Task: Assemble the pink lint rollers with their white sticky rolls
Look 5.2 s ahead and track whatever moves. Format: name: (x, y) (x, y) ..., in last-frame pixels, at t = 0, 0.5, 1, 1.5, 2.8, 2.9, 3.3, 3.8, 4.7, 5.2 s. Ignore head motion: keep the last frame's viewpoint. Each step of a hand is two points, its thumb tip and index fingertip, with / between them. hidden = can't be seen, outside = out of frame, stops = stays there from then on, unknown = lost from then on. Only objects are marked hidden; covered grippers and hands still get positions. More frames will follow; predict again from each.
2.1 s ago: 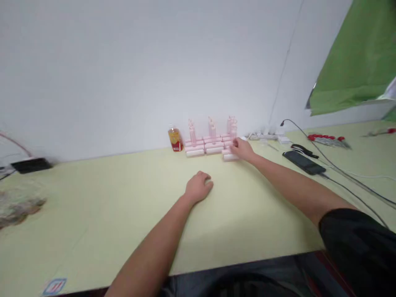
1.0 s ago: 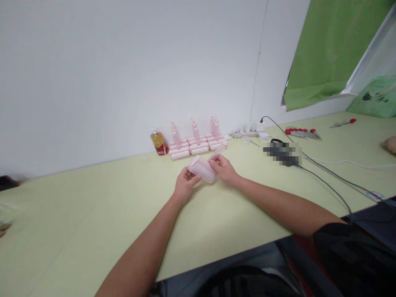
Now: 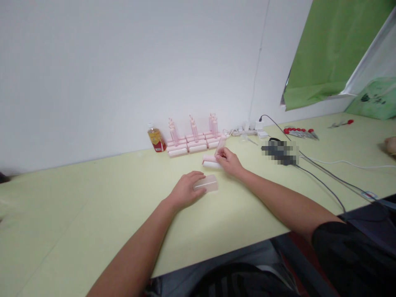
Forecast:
pink lint roller frame: (213, 159) (212, 157) (200, 169) (205, 203) (211, 193) (210, 197) (213, 189) stops
white sticky roll: (212, 165) (208, 163) (190, 172) (199, 195) (188, 173) (189, 173) (191, 175) (199, 179) (194, 185) (191, 180)
round pink end cap: hidden hidden hidden hidden hidden hidden hidden hidden (209, 183) (210, 175)
clear roller handle: (220, 146) (224, 150) (220, 164) (217, 222) (228, 207) (227, 210) (227, 200) stops
pink hanging loop cap: (225, 134) (232, 142) (241, 159) (232, 244) (243, 224) (242, 226) (242, 216) (238, 211) stops
left hand: (205, 189)/(207, 178) (194, 173)/(193, 170) (194, 168)/(194, 162) (206, 198)/(213, 190) (190, 171)/(190, 163) (191, 172)/(190, 163) (196, 177)/(187, 157) (203, 187)/(202, 169) (196, 191)/(197, 175) (195, 186)/(192, 173)
right hand: (217, 157)/(218, 156) (216, 155)/(215, 153) (204, 172)/(206, 168) (211, 190)/(211, 182) (216, 177)/(217, 172) (215, 181)/(215, 175) (219, 175)/(217, 173) (213, 173)/(210, 168) (210, 185)/(204, 180) (211, 177)/(206, 172)

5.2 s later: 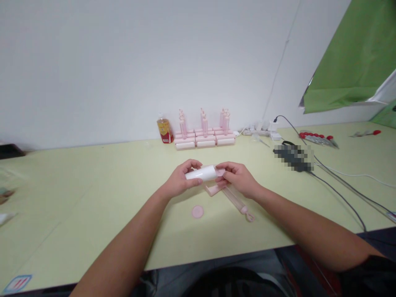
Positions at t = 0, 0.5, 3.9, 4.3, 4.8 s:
white sticky roll: (200, 175) (169, 155) (181, 158) stops
round pink end cap: (197, 212) (197, 212) (197, 212) (201, 215) (213, 198)
round pink end cap: (220, 172) (208, 209) (207, 190) (213, 203) (213, 184)
pink hanging loop cap: (248, 215) hidden hidden hidden (254, 208)
bottle of amber drink: (165, 130) (165, 130) (144, 125) (143, 132) (143, 132)
left hand: (204, 182)/(201, 168) (172, 157)/(164, 149) (160, 125)/(156, 126) (209, 222)/(205, 206) (216, 202)/(213, 196)
right hand: (221, 175)/(216, 168) (216, 210)/(216, 217) (214, 199)/(207, 196) (220, 210)/(218, 209) (225, 187)/(220, 184)

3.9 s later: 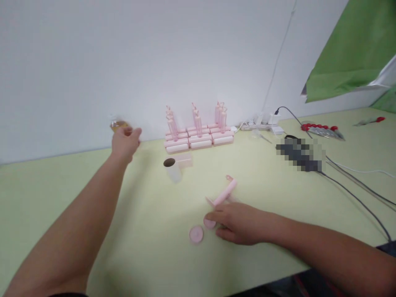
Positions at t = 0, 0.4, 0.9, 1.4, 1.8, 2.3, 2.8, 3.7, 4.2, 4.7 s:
pink lint roller frame: (225, 193) (225, 193) (222, 199) (225, 187) (224, 187) (222, 188) (220, 187) (201, 205) (199, 204) (178, 177)
round pink end cap: (196, 234) (203, 240) (216, 217) hidden hidden hidden hidden (178, 184) stops
round pink end cap: (210, 222) (215, 231) (213, 201) (211, 181) (195, 178) (187, 177) (190, 173) (188, 178) stops
clear roller handle: hidden hidden hidden hidden hidden (250, 216) (243, 216) (217, 208) (214, 207) (213, 208)
pink hanging loop cap: hidden hidden (277, 245) (268, 230) (267, 231) (258, 234) (251, 232) hidden hidden hidden
left hand: (141, 131)/(136, 131) (217, 273)/(210, 243) (223, 237)/(219, 225) (216, 186)/(208, 185) (201, 181)/(193, 181) (189, 184)/(186, 183) (192, 181)/(191, 180) (206, 214)/(209, 208) (211, 217)/(214, 203) (180, 184)/(180, 184)
right hand: (221, 234)/(210, 227) (230, 251)/(226, 245) (233, 214)/(226, 207) (236, 198)/(232, 195) (236, 199)/(232, 197) (231, 203)/(226, 195) (231, 202)/(222, 195) (222, 220)/(214, 210) (222, 220)/(207, 208) (223, 217)/(215, 211)

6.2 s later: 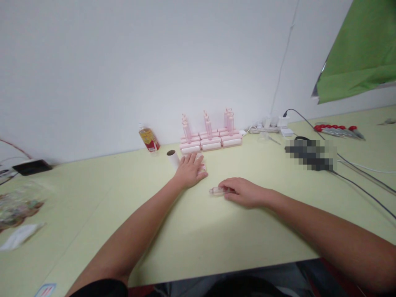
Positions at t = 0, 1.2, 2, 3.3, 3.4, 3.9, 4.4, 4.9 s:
pink lint roller frame: (202, 167) (192, 169) stops
clear roller handle: (219, 191) (220, 192) (228, 189) (213, 195) (213, 195) (185, 177) (155, 172) (156, 169)
pink hanging loop cap: hidden hidden hidden (222, 189) (222, 189) (226, 181) (211, 179) (178, 167)
left hand: (207, 173)/(203, 157) (184, 151)/(182, 142) (227, 194)/(231, 182) (222, 197)/(214, 198) (223, 197)/(214, 201) (189, 182)/(191, 177) (158, 175)/(157, 165) (162, 167)/(156, 165)
right hand: (227, 196)/(220, 192) (229, 197)/(222, 193) (226, 196)/(222, 192) (218, 190)/(218, 191) (218, 190)/(218, 189) (221, 184)/(225, 182) (207, 180)/(211, 181) (177, 168)/(181, 168)

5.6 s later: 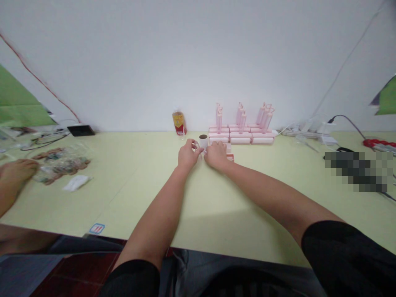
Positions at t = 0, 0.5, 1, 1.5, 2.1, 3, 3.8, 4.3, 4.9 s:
pink lint roller frame: (229, 157) (218, 155) (221, 154) (223, 155) (224, 155) stops
left hand: (202, 149)/(197, 144) (202, 151)/(199, 144) (204, 151)/(199, 146) (207, 153)/(201, 148) (200, 161)/(201, 157) (203, 149)/(200, 147) (203, 150)/(199, 148) (222, 163)/(219, 161) (223, 162)/(218, 158)
right hand: (206, 152)/(209, 151) (225, 149)/(226, 146) (231, 154)/(232, 150) (231, 151)/(232, 145) (229, 147)/(230, 142) (233, 154)/(235, 150) (231, 153)/(233, 149) (230, 155)/(227, 147) (234, 156)/(229, 151)

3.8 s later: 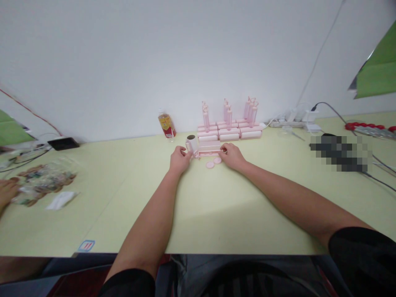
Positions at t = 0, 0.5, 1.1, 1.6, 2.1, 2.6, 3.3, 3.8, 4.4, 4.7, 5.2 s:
pink lint roller with white roll: (229, 134) (229, 134) (229, 134) (229, 134) (229, 134) (229, 134) (233, 139) (236, 144) (287, 129) (279, 133) (249, 140)
translucent roller cover: (229, 136) (229, 136) (229, 136) (229, 136) (229, 136) (229, 136) (231, 142) (233, 148) (252, 121) (252, 136) (279, 140)
left hand: (190, 152)/(186, 151) (209, 164)/(207, 162) (211, 163)/(206, 159) (209, 163)/(205, 160) (209, 161)/(204, 159) (208, 160)/(205, 157) (205, 156)/(205, 156) (231, 157)/(226, 150) (257, 133)/(252, 123) (249, 142)/(249, 132) (267, 143)/(258, 134)
right hand: (219, 152)/(220, 148) (217, 155)/(214, 147) (221, 155)/(216, 150) (223, 157)/(218, 151) (220, 161)/(217, 149) (219, 161)/(216, 148) unknown

